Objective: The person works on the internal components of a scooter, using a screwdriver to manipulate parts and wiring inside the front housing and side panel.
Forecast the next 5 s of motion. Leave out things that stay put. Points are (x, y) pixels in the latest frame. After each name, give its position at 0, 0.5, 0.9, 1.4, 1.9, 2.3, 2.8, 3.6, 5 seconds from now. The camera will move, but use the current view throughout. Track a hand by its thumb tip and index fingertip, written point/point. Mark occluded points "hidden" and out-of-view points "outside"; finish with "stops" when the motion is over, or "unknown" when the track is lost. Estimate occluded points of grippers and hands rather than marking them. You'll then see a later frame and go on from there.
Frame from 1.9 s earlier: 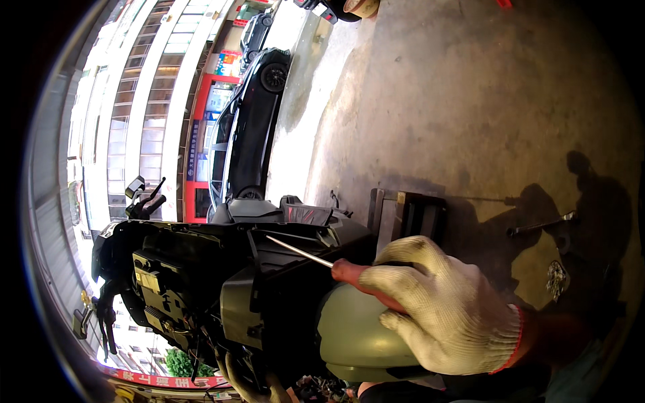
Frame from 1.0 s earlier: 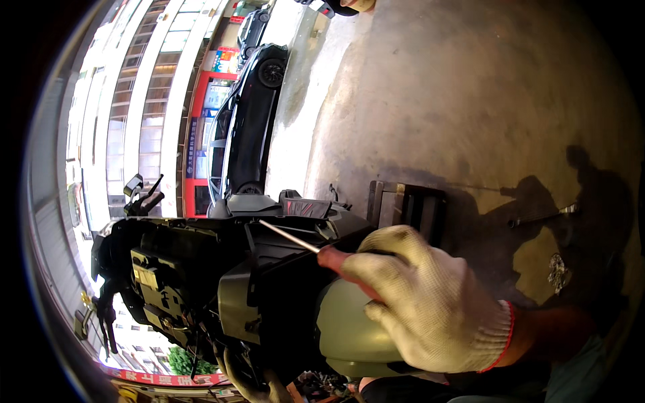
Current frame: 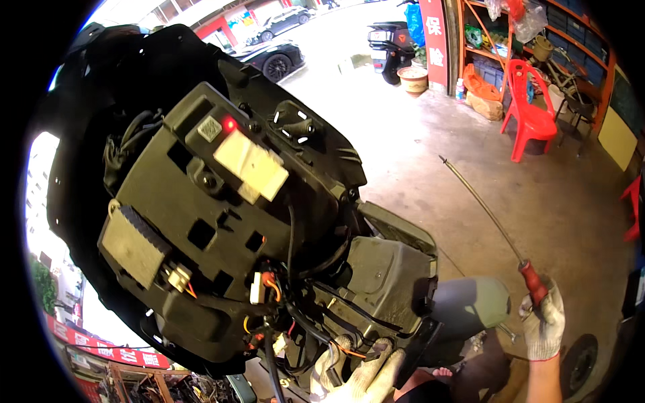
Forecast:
long red-handled screwdriver: (504, 234) (542, 281) (578, 321) (547, 286) (532, 270) (517, 259) (498, 251) (486, 237) (478, 230)
left hand: (391, 386)/(399, 353) (368, 386)/(389, 359) (366, 384)/(388, 352) (406, 338)/(444, 271) (345, 210)/(362, 195) (335, 214)/(340, 204) (344, 213)/(345, 201) (344, 211)/(348, 202) (346, 209)/(346, 208)
right hand: (550, 296)/(543, 276) (594, 357)/(583, 332) unknown

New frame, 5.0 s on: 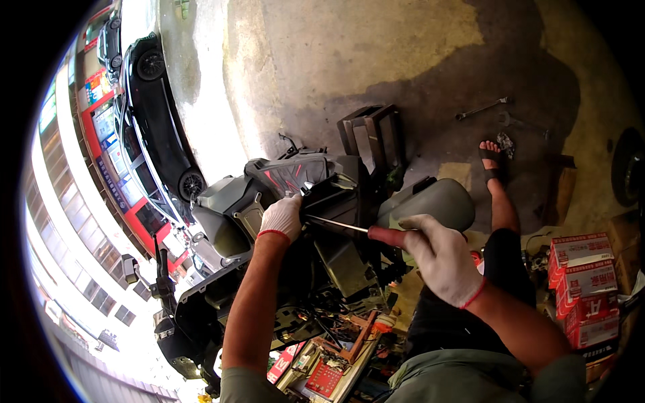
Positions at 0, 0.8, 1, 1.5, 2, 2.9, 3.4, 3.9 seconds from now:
right hand: (409, 243)/(405, 223) (407, 239)/(404, 222) (408, 233)/(407, 219) (413, 227)/(409, 223) (416, 223)/(411, 227) (416, 225)/(412, 226) (416, 222)/(412, 222) (412, 234)/(410, 221)

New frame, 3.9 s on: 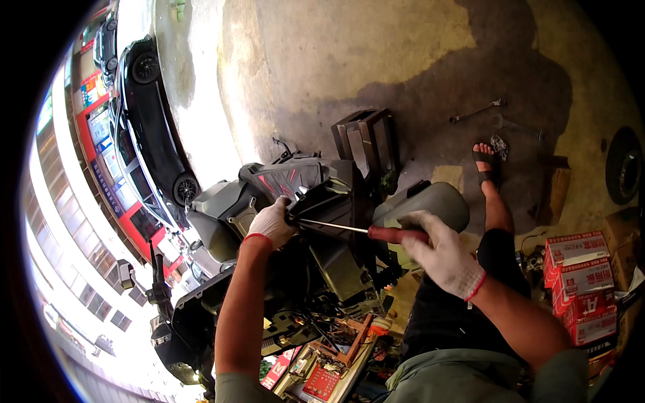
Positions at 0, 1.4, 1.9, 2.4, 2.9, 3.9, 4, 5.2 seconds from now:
long red-handled screwdriver: (364, 231) (371, 222) (386, 207) (401, 194) (401, 191) (423, 188) (423, 188) (409, 194)
left hand: (291, 222)/(286, 208) (334, 259)/(326, 253) (330, 257)/(324, 250) (334, 254)/(328, 249) (334, 253)/(326, 249) (342, 213)/(327, 210) (342, 213)/(327, 210) (338, 207)/(339, 202)
right hand: (408, 237)/(405, 224) (426, 219)/(420, 216) (437, 205)/(431, 202) (450, 196)/(445, 196) (454, 192)/(446, 198) (457, 191)/(452, 187) (457, 192)/(452, 188) (445, 205)/(445, 198)

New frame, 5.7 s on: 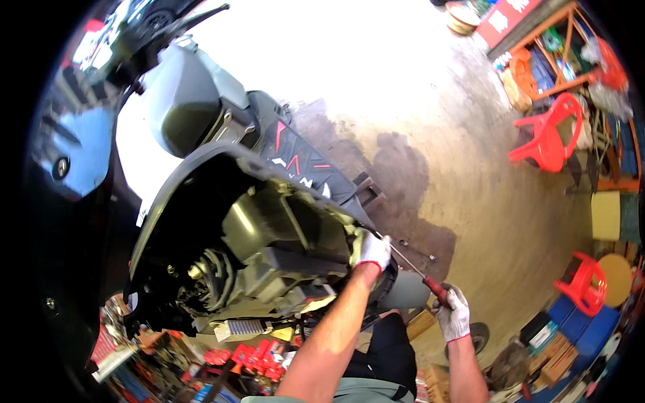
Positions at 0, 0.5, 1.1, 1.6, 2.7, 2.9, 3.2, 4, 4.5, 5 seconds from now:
long red-handled screwdriver: (415, 270) (412, 274) (409, 275) (403, 274) (394, 277) (393, 282) (397, 288) (391, 288) (397, 280) (398, 279)
left hand: (387, 236)/(377, 242) (362, 227)/(353, 235) (360, 228)/(353, 235) (364, 227)/(359, 235) (369, 244)/(356, 247) (369, 246)/(357, 250) (371, 249)/(359, 254) (375, 246)/(364, 251) (372, 247)/(354, 245) (376, 243)/(351, 235)
right hand: (452, 291)/(446, 285) (426, 313)/(434, 295) (423, 308)/(420, 297) (422, 302)/(423, 292) (441, 291)/(426, 295) (441, 295)/(425, 301) (437, 300)/(425, 301) (430, 305)/(419, 303) (440, 293)/(426, 296) (430, 298)/(424, 291)

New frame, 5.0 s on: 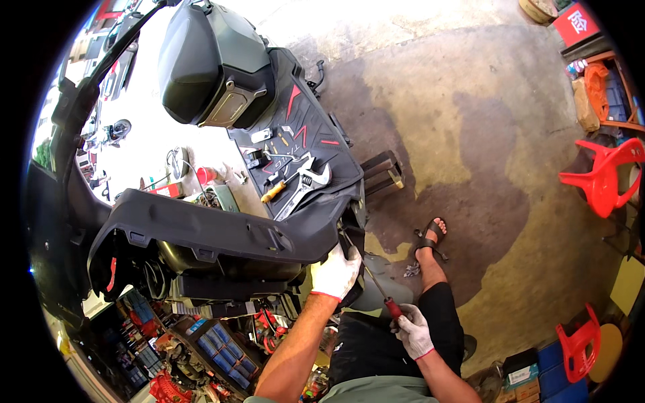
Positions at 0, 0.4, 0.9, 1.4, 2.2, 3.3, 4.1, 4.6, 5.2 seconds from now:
long red-handled screwdriver: (377, 286) (379, 285) (386, 280) (402, 293) (377, 289) (368, 290) (376, 290) stops
left hand: (354, 249)/(332, 231) (355, 247)/(332, 232) (363, 246)/(344, 244) (372, 262)/(349, 240) (362, 290)/(353, 245) (353, 289)/(343, 243) (357, 287)/(344, 243) (356, 282)/(340, 242) (373, 289)/(366, 278)
right hand: (400, 318)/(400, 307) (398, 318)/(403, 305) (401, 316)/(408, 302) (406, 316)/(412, 305) (395, 334)/(401, 313) (407, 315)/(391, 315) (410, 324)/(402, 313) (410, 326)/(401, 314) (402, 326)/(400, 311)

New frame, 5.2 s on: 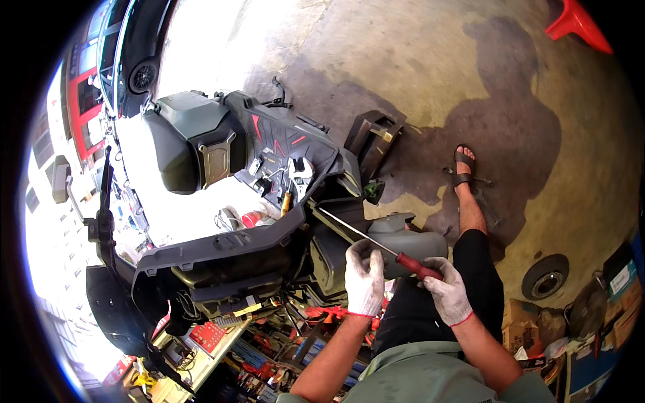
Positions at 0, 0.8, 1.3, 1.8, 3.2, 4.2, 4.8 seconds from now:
long red-handled screwdriver: (385, 248) (383, 243) (385, 238) (386, 232) (384, 230) (400, 231) (396, 229)
left hand: (376, 251)/(369, 243) (389, 242)/(394, 239) (388, 238)/(395, 235) (396, 232)/(398, 220) (395, 235)/(395, 230) (404, 233)/(411, 233) (404, 238)/(416, 237)
right hand: (428, 279)/(423, 263) (436, 272)/(432, 262) (437, 269)/(434, 258) (338, 208)/(339, 204) (343, 192)/(340, 200) (347, 184)/(341, 195) (354, 183)/(349, 194)

